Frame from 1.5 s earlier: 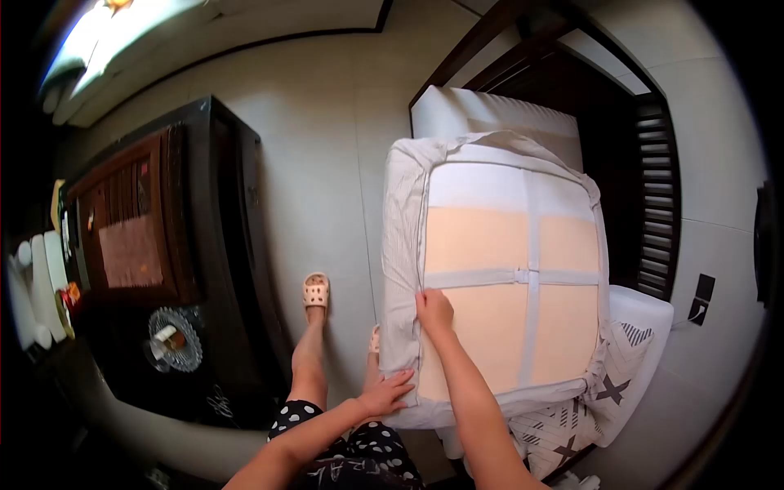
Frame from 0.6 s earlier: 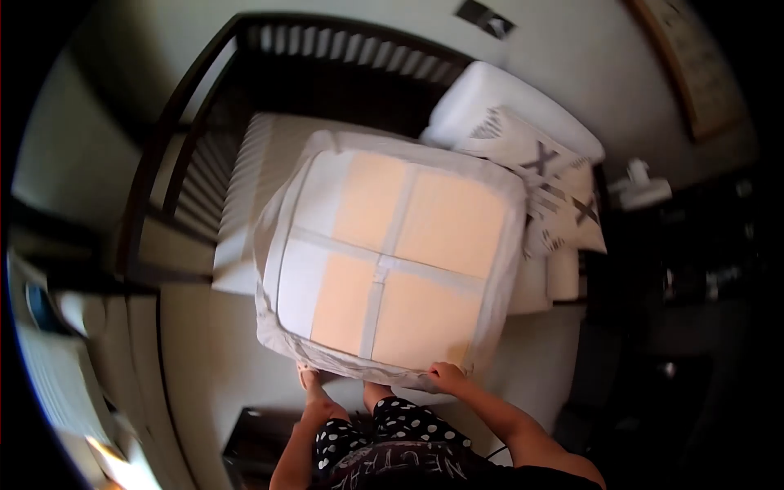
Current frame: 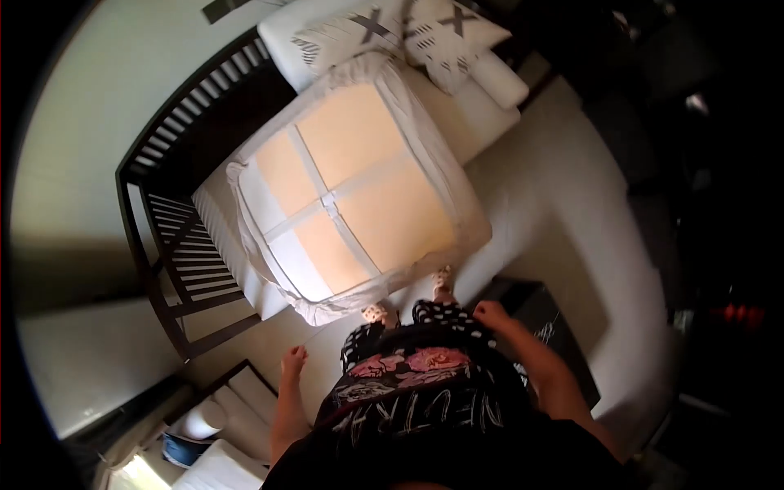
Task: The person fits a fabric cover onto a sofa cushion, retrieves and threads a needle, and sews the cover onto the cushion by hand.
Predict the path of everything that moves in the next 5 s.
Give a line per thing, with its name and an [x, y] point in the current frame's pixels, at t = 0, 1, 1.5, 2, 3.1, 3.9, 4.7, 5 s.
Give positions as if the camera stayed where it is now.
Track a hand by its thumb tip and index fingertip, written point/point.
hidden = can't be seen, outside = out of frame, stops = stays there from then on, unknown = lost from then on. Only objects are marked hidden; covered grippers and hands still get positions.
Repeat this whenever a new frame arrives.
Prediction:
sofa cushion with light fabric cover: [349, 196] [389, 183] [237, 233] [189, 259] [176, 275] [169, 278] [163, 243] [167, 272]
left hand: [301, 346]/[304, 348] [450, 224]/[442, 227] [262, 346]/[259, 337] [163, 340]/[155, 327] [84, 256]/[89, 256] [101, 263]/[111, 263] [88, 222]/[91, 228] [107, 257]/[115, 258]
right hand: [473, 313]/[476, 311] [476, 205]/[465, 208] [353, 321]/[348, 263] [236, 376]/[217, 363] [150, 319]/[147, 290] [158, 300]/[151, 280] [152, 276]/[148, 262] [155, 276]/[150, 262]

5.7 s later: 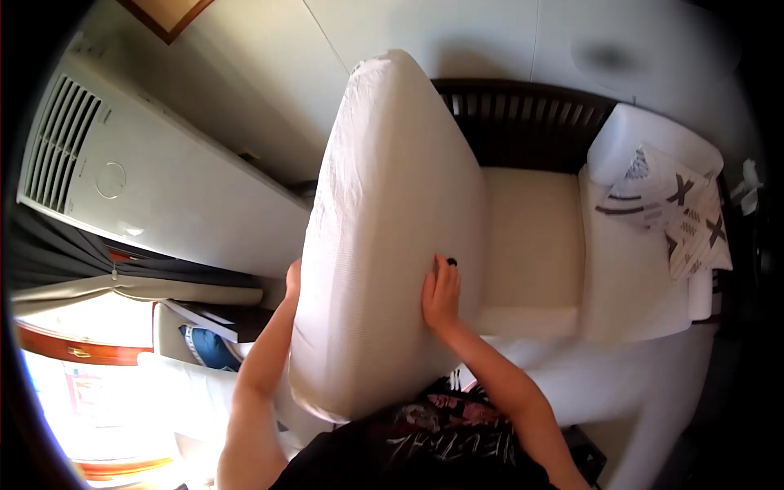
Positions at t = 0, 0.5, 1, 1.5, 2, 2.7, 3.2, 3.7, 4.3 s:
sofa cushion with light fabric cover: [386, 239] [446, 264] [456, 265] [449, 266] [452, 278] [468, 261] [586, 272] [593, 268] [575, 274]
left hand: [313, 257]/[325, 263] [334, 215]/[333, 201] [388, 213]/[377, 210] [398, 212]/[383, 210] [381, 215]/[370, 214] [350, 215]/[373, 216] [578, 268]/[559, 263] [644, 288]/[640, 291] [631, 338]/[630, 330]
right hand: [430, 277]/[441, 259] [432, 296]/[453, 267] [478, 295]/[487, 294] [471, 331]/[459, 336] [480, 333]/[480, 327] [475, 344]/[483, 322] [642, 328]/[639, 301] [672, 306]/[661, 303] [650, 325]/[666, 301]

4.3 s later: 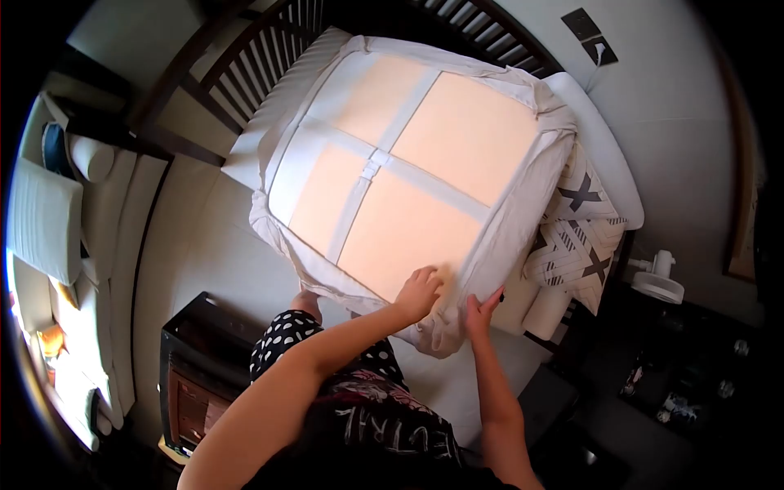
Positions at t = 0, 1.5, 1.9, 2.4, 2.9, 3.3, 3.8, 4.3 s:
sofa cushion with light fabric cover: [404, 184] [392, 215] [382, 214] [385, 226] [389, 228] [383, 212] [364, 261] [342, 255]
left hand: [438, 295]/[441, 284] [421, 331]/[415, 332] [430, 314]/[427, 313] [450, 341]/[443, 334] [440, 329]/[436, 320] [416, 364]/[412, 359] [347, 445]/[347, 447] [343, 443]/[345, 442]
right hand: [470, 297]/[502, 286] [415, 312]/[412, 307] [404, 307]/[406, 302] [418, 310]/[417, 305] [427, 327]/[424, 324] [424, 311]/[426, 300] [405, 351]/[398, 346] [382, 421]/[378, 419]

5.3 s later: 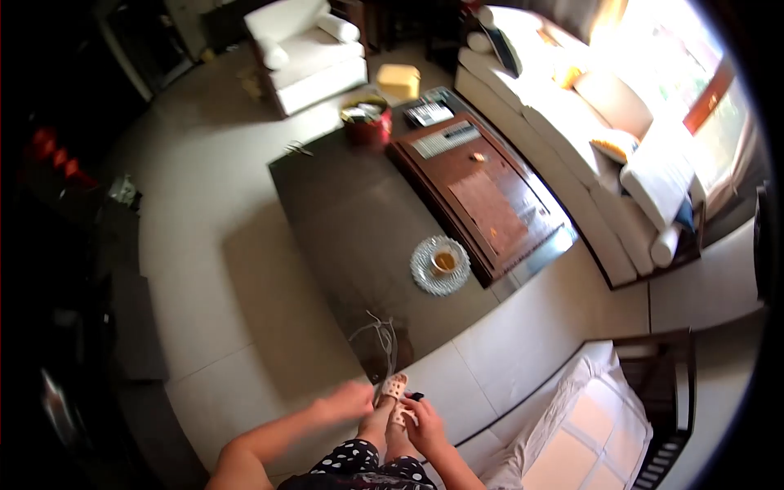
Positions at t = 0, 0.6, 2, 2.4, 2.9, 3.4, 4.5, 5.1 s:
needle with white thread: [383, 341] [214, 328] [282, 144] [290, 147] [284, 174] hidden hidden hidden
gold-handled scissors: [298, 149] [298, 149] [297, 145] [298, 147] [308, 192] [218, 127] hidden hidden
round red sewing tin: [366, 121] [366, 121] [361, 110] [344, 147] [350, 209] [235, 114] hidden hidden
left hand: [368, 401]/[366, 397] [206, 374]/[211, 343] [290, 146]/[282, 152] [294, 150]/[286, 152] [303, 197]/[296, 200] [207, 156]/[210, 155] [101, 171]/[102, 170] [80, 206]/[81, 204]
right hand: [407, 414]/[404, 404] [206, 357]/[207, 350] [360, 122]/[357, 127] [337, 172]/[340, 174] [342, 247]/[340, 251] [199, 139]/[203, 140] [104, 156]/[105, 158] [89, 172]/[90, 172]

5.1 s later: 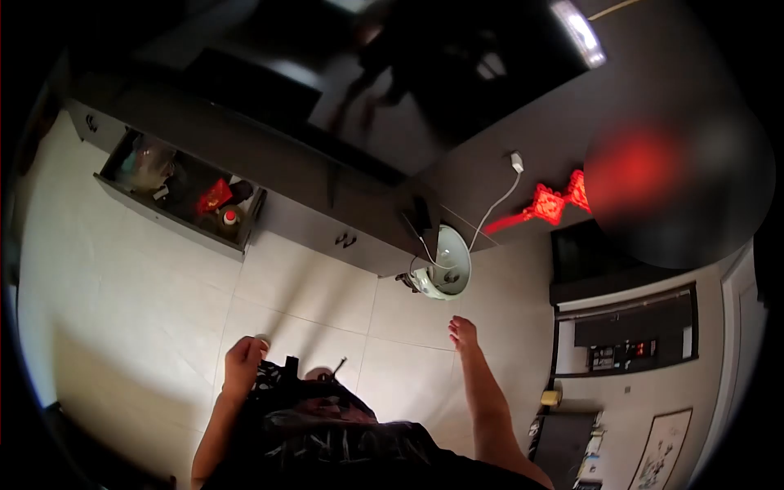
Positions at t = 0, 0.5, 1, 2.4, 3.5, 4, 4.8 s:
needle with white thread: hidden hidden [416, 332] [437, 339] hidden hidden hidden
left hand: [256, 346]/[262, 352] [353, 352]/[360, 352] [409, 337]/[416, 336] [441, 338]/[446, 337] [445, 330]/[449, 329] [444, 333]/[448, 333] [450, 329]/[452, 329]
right hand: [452, 318]/[451, 318] [434, 230]/[441, 234] [418, 215]/[430, 211] [431, 218]/[417, 229] [428, 224]/[433, 215] [420, 216]/[432, 213] [446, 277]/[444, 276]

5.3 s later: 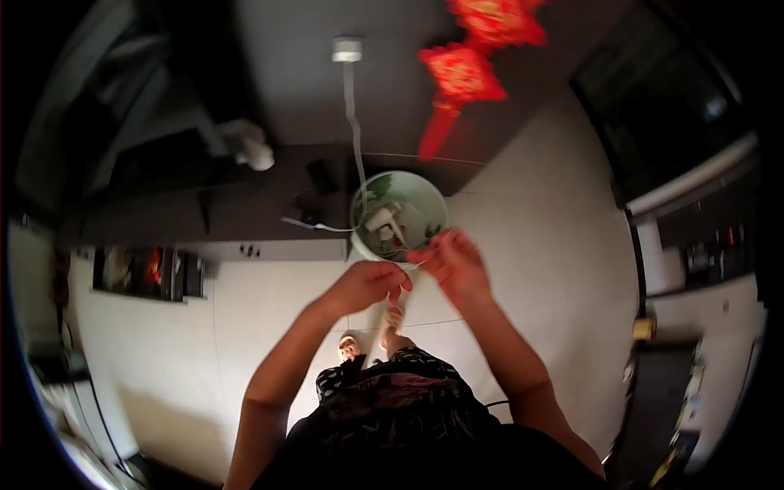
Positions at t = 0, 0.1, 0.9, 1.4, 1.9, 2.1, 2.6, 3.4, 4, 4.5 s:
needle with white thread: [414, 266] [472, 272] [660, 386] [686, 357] [684, 367] [687, 359] [690, 361] [687, 359] [686, 358] [686, 369]
left hand: [402, 279]/[407, 289] [444, 282]/[443, 295] [658, 335]/[651, 338] [688, 356]/[683, 358] [685, 362]/[683, 364] [686, 358]/[685, 360] [690, 360]/[689, 361] [692, 350]/[691, 351] [686, 359]/[685, 359] [687, 369]/[686, 370]
right hand: [448, 243]/[439, 247] [529, 237]/[519, 240] [678, 458]/[677, 457] [684, 358]/[684, 357] [684, 370]/[683, 370] [690, 359]/[689, 358] [691, 364]/[690, 363] [686, 402]/[686, 403] [683, 410]/[682, 414] [682, 409]/[680, 414]

